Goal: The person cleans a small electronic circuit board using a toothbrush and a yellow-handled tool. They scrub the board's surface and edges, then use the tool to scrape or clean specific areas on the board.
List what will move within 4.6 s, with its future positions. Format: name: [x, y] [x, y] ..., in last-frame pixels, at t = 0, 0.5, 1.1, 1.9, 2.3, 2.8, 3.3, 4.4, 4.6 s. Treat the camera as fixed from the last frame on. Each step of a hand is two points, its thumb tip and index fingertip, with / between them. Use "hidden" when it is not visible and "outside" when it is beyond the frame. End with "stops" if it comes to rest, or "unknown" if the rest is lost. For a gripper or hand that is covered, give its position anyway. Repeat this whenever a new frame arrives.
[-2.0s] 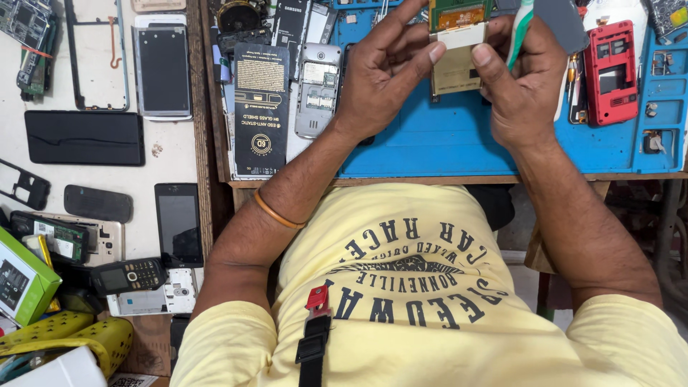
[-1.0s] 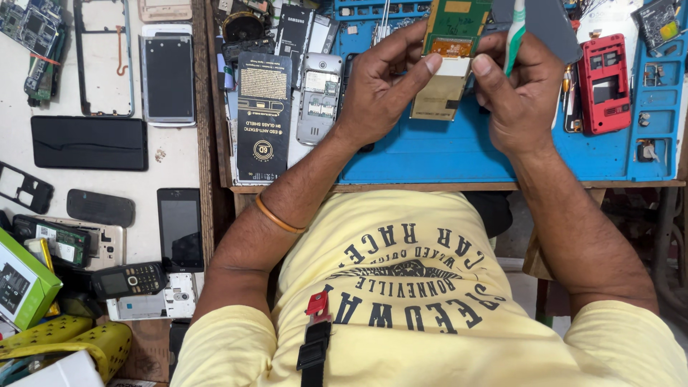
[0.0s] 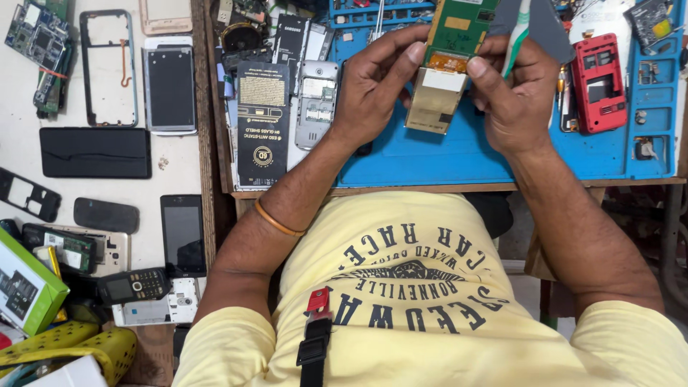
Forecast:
green circuit board with attached display: [447, 62] [441, 72] [407, 34] [422, 54] [379, 55] [382, 57] [362, 36] [468, 45] [471, 45]
green and white toothbrush: [519, 32] [508, 45] [489, 30] [463, 41] [505, 42] [459, 135] stops
yellow and black handled screwdriver: hidden hidden [484, 60] [484, 60] [484, 60] [484, 60] [462, 61] [606, 32] [614, 34]
left hand: [417, 57]/[432, 30] [431, 76]/[436, 51] [399, 57]/[397, 25] [413, 66]/[415, 32] [372, 41]/[377, 34] [372, 41]/[373, 32] [354, 41]/[342, 8] [455, 72]/[459, 29] [454, 75]/[458, 31]
right hand: [476, 65]/[475, 59] [471, 69]/[469, 67] [503, 50]/[498, 31] [503, 60]/[486, 44] [516, 55]/[512, 51] [519, 65]/[522, 57] [460, 84]/[480, 61] [566, 66]/[575, 44] [577, 53]/[584, 46]

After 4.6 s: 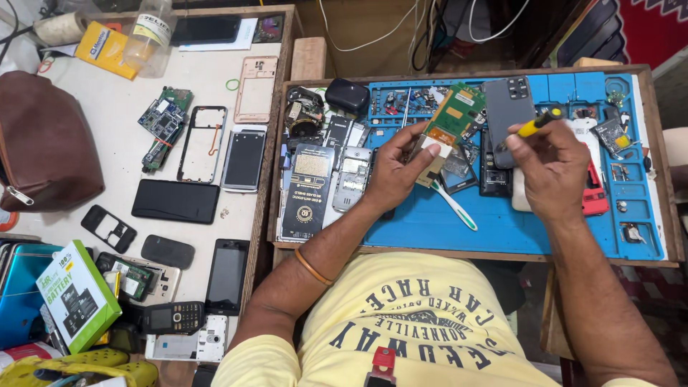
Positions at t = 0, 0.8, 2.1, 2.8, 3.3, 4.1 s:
green circuit board with attached display: [444, 133] [457, 144] [466, 143] [464, 143] [416, 130] [420, 135]
yellow and black handled screwdriver: [530, 128] [509, 141] [519, 143] [518, 144] [493, 153] [471, 170]
left hand: [434, 151]/[435, 126] [423, 138]/[409, 102] [233, 140]/[164, 118] [459, 147]/[465, 122] [400, 128]/[407, 112] [411, 143]/[413, 118]
right hand: [511, 138]/[515, 135] [488, 129]/[474, 128] [500, 139]/[487, 132] [500, 134]/[489, 129] [494, 154]/[473, 139] [454, 165]/[449, 149]

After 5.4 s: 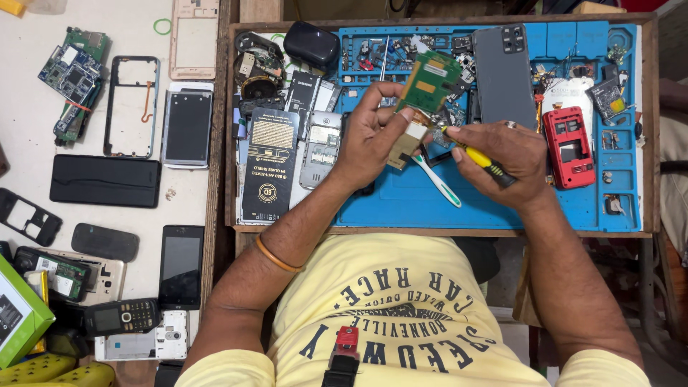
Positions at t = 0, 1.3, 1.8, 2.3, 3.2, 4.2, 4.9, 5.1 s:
green circuit board with attached display: [419, 108] [412, 102] [413, 90] [411, 92] [415, 101] [435, 126] [432, 126] [428, 122]
yellow and black handled screwdriver: [476, 156] [463, 155] [451, 157] [448, 159] [447, 162] [500, 142] [494, 142] [500, 144]
left hand: [408, 112]/[408, 93] [404, 113]/[403, 88] [401, 104]/[402, 75] [401, 106]/[401, 78] [404, 110]/[406, 86] [420, 124]/[433, 103] [416, 123]/[432, 106] [410, 120]/[426, 101]
right hand: [459, 152]/[455, 133] [445, 149]/[446, 129] [438, 145]/[439, 124] [436, 149]/[438, 129] [432, 153]/[432, 134] [479, 137]/[478, 126] [472, 137]/[469, 129] [475, 136]/[472, 127]

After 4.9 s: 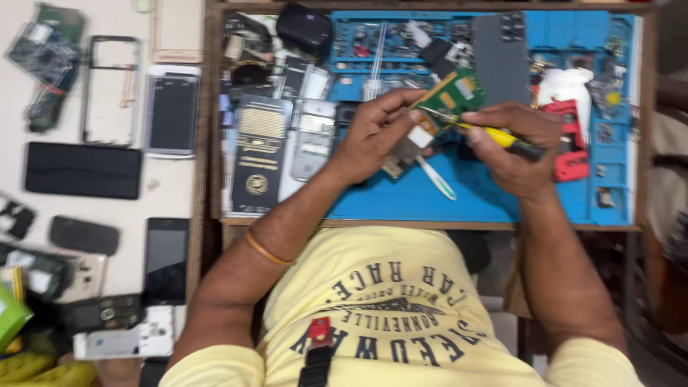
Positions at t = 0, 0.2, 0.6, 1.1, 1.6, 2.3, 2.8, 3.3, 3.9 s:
green circuit board with attached display: [434, 118] [430, 115] [425, 110] [415, 84] [426, 79] [418, 82] [420, 76] [423, 72] [420, 69]
yellow and black handled screwdriver: [498, 137] [504, 138] [507, 139] [511, 130] [470, 141] [467, 147] [468, 142] [460, 148] [473, 129]
left hand: [418, 115]/[434, 97] [412, 112]/[428, 92] [405, 105]/[421, 86] [397, 87]/[403, 59] [407, 93]/[409, 49] [405, 90]/[410, 66] [400, 90]/[397, 84] [402, 90]/[398, 84] [401, 86]/[398, 77]
right hand: [476, 131]/[473, 122] [479, 129]/[475, 120] [481, 129]/[480, 120] [488, 124]/[491, 107] [448, 130]/[454, 111] [447, 137]/[450, 117] [449, 132]/[453, 116] [446, 133]/[449, 117] [448, 126]/[453, 110]

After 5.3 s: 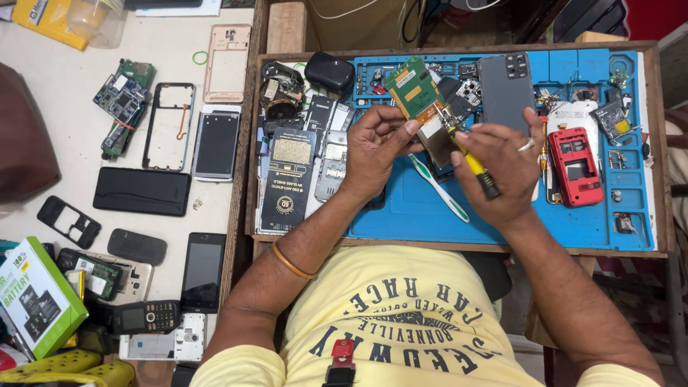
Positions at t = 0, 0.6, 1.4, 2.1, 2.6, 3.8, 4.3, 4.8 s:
yellow and black handled screwdriver: [473, 163] [459, 175] [464, 171] [466, 170] [455, 176] [458, 175] [498, 150] [504, 148]
right hand: [452, 157]/[454, 144] [442, 165]/[445, 154] [452, 157]/[455, 143] [451, 156]/[453, 141] [445, 162]/[447, 149] [443, 165]/[445, 152] [481, 142]/[482, 128] [485, 142]/[482, 132]

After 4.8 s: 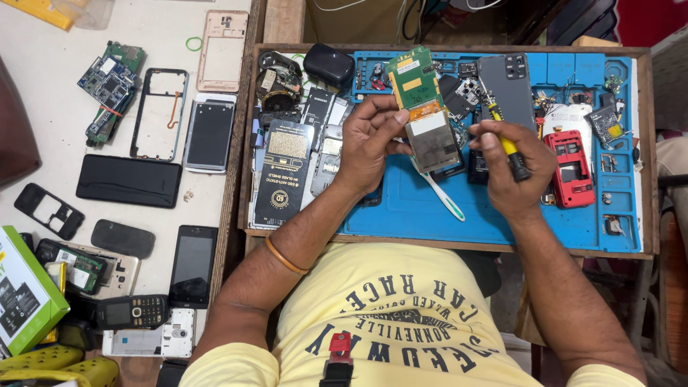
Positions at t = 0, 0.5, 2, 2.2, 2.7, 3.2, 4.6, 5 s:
yellow and black handled screwdriver: [506, 143] [482, 159] [484, 166] [478, 167] [483, 160] [494, 157] [465, 170] [484, 159]
left hand: [400, 114]/[404, 105] [404, 115]/[410, 104] [420, 127]/[419, 94] [423, 131]/[423, 98] [419, 128]/[416, 95] [418, 128]/[417, 94] [421, 127]/[407, 111] [423, 129]/[410, 112]
right hand: [488, 136]/[484, 126] [451, 160]/[458, 150] [466, 158]/[462, 136] [460, 156]/[458, 135] [464, 151]/[459, 131] [476, 145]/[470, 125] [452, 159]/[452, 137] [468, 151]/[461, 129]

